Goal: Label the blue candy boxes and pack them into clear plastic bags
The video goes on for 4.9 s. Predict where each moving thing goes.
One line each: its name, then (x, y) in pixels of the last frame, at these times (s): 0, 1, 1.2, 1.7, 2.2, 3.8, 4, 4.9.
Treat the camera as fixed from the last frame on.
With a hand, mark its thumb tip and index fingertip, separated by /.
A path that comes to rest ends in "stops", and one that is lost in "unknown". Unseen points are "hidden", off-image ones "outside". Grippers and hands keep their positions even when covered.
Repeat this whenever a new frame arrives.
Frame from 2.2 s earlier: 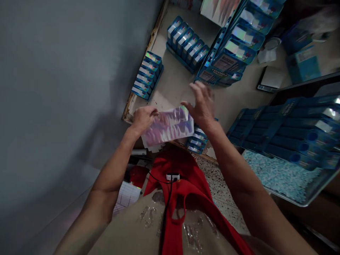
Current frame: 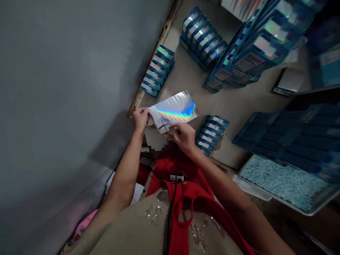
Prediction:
holographic sticker sheet: (172, 111) (197, 106) (197, 106) (197, 106) (197, 106) (171, 107) (170, 108) (172, 103)
holographic label strip: hidden outside outside (322, 131) outside stops
holographic label strip: hidden (335, 167) (330, 161) (320, 153) hidden hidden hidden hidden
left hand: (149, 110)/(148, 109) outside/(334, 136) outside/(334, 132) (331, 130)/(310, 127) outside (153, 105)/(146, 100) (154, 106)/(152, 105) unknown
right hand: (171, 128)/(170, 129) outside outside (336, 135)/outside unknown

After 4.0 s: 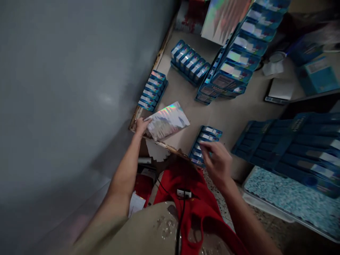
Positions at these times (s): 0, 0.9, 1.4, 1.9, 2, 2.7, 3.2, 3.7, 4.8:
holographic sticker sheet: (167, 121) (169, 117) (171, 114) stops
row of blue candy boxes: (321, 154) (321, 154) (321, 154) (321, 154) (321, 154) (338, 143) (259, 139) (217, 144) (218, 142)
holographic label strip: outside outside outside outside outside outside (257, 144) (219, 148) hidden
holographic label strip: hidden hidden (330, 163) (330, 163) (330, 163) (330, 163) (247, 155) hidden hidden
holographic label strip: hidden (166, 139) (216, 150) (310, 173) (311, 171) (310, 171) (236, 165) hidden hidden
holographic label strip: hidden (169, 151) (217, 172) (309, 196) (310, 193) outside (299, 211) (277, 160) (302, 114)
right hand: (202, 148)/(198, 144) (171, 141)/(170, 140) (223, 155)/(219, 155) outside/(322, 178) outside/(325, 178) outside/(319, 168) (283, 181)/(261, 153) (318, 158)/(293, 149) (315, 117)/(333, 102)

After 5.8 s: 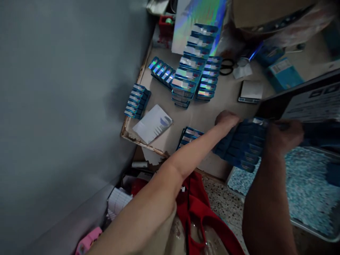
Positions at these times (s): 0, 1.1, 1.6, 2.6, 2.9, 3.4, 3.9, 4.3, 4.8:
holographic sticker sheet: (153, 124) (149, 141) (152, 130) (160, 126) stops
holographic label strip: hidden hidden (156, 148) (261, 147) (257, 143) (249, 131) (252, 138) stops
holographic label strip: hidden hidden hidden hidden (263, 158) (251, 150) (256, 148) (260, 151) (244, 142)
left hand: (254, 109)/(239, 117) (137, 134)/(140, 133) (143, 128)/(139, 123) (256, 140)/(243, 138) (254, 139)/(241, 138) (242, 128)/(234, 128) (233, 128)/(229, 125) (261, 152)/(245, 149) (238, 139)/(230, 139)
right hand: (272, 121)/(269, 121) (141, 138)/(138, 132) (158, 150)/(160, 151) (273, 153)/(266, 155) (271, 147)/(263, 149) (261, 133)/(257, 137) (269, 131)/(270, 137) (276, 133)/(276, 143) (259, 142)/(272, 146)

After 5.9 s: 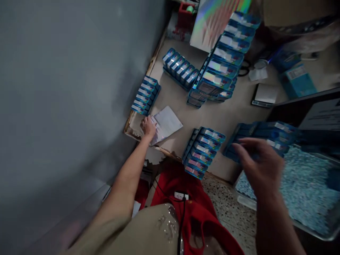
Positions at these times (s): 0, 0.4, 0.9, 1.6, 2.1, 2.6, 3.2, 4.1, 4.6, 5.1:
holographic sticker sheet: (165, 125) (165, 130) (161, 134) (158, 140) (160, 137) (160, 123) stops
holographic label strip: hidden hidden hidden hidden (162, 139) (199, 146) (264, 154) stops
holographic label strip: hidden hidden hidden hidden hidden (207, 162) (270, 169) (273, 165) (269, 163) (259, 162)
left hand: (155, 123)/(151, 117) (155, 127)/(155, 127) (151, 125)/(152, 125) (154, 130)/(155, 130) (152, 126)/(154, 126) (194, 138)/(191, 136) (260, 150)/(258, 151) (251, 144)/(242, 141) (272, 162)/(255, 159) (255, 158)/(245, 157)
right hand: (236, 144)/(239, 142) (172, 132)/(169, 131) (156, 127)/(149, 122) (161, 135)/(160, 135) (164, 140)/(164, 142) (204, 149)/(207, 152) (275, 158)/(270, 162) (283, 154)/(286, 161) (287, 161)/(283, 161) (271, 165)/(280, 164)

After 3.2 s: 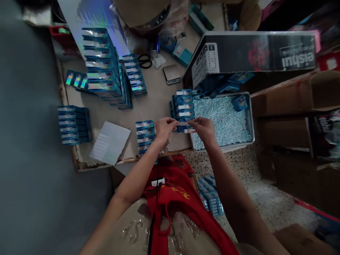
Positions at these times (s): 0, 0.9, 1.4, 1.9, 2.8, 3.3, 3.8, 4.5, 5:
holographic sticker sheet: (110, 143) (110, 143) (110, 143) (110, 143) (110, 143) (110, 143) (110, 143) (112, 162) (115, 167)
row of blue candy boxes: (185, 110) (185, 110) (185, 110) (185, 110) (184, 112) (142, 71) (135, 68) stops
holographic label strip: (182, 93) (182, 93) (182, 93) (182, 93) (180, 94) (134, 46) hidden hidden hidden
holographic label strip: (184, 107) (184, 107) (184, 107) (184, 107) (184, 108) (140, 65) hidden hidden hidden
holographic label strip: (184, 114) (184, 114) (184, 114) (184, 114) (185, 115) (142, 74) hidden hidden hidden
holographic label strip: (183, 123) (184, 121) (184, 121) (184, 121) (185, 123) (145, 85) hidden hidden hidden
holographic label strip: (191, 130) (192, 126) (184, 128) (184, 130) (186, 130) (147, 93) hidden hidden hidden
left hand: (178, 122)/(178, 123) (175, 120)/(171, 121) (182, 127)/(178, 130) (180, 129)/(177, 132) unknown
right hand: (188, 121)/(190, 125) (191, 117)/(197, 119) (188, 122)/(192, 121) (190, 128)/(195, 123) (190, 110)/(185, 109) unknown

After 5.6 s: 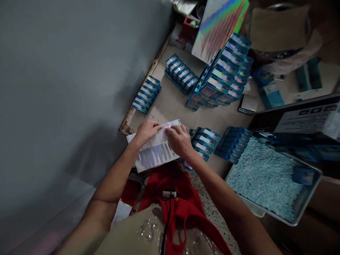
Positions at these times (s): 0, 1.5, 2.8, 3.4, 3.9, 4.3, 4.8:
holographic sticker sheet: (157, 147) (171, 128) (171, 128) (171, 128) (171, 128) (163, 131) (164, 135)
holographic label strip: (166, 128) (243, 124) (245, 129) stops
holographic label strip: hidden (240, 133) (250, 134) (240, 130) (242, 135) stops
left hand: (162, 127)/(161, 131) (237, 122)/(233, 122) (252, 132)/(241, 134) (234, 126)/(232, 128) (246, 132)/(239, 128) (166, 123)/(163, 115) (166, 123)/(165, 121)
right hand: (168, 134)/(166, 130) (251, 127)/(247, 128) (257, 130)/(256, 133) (249, 131)/(254, 132) (251, 133)/(250, 137) (256, 146)/(258, 145) (186, 130)/(180, 123)

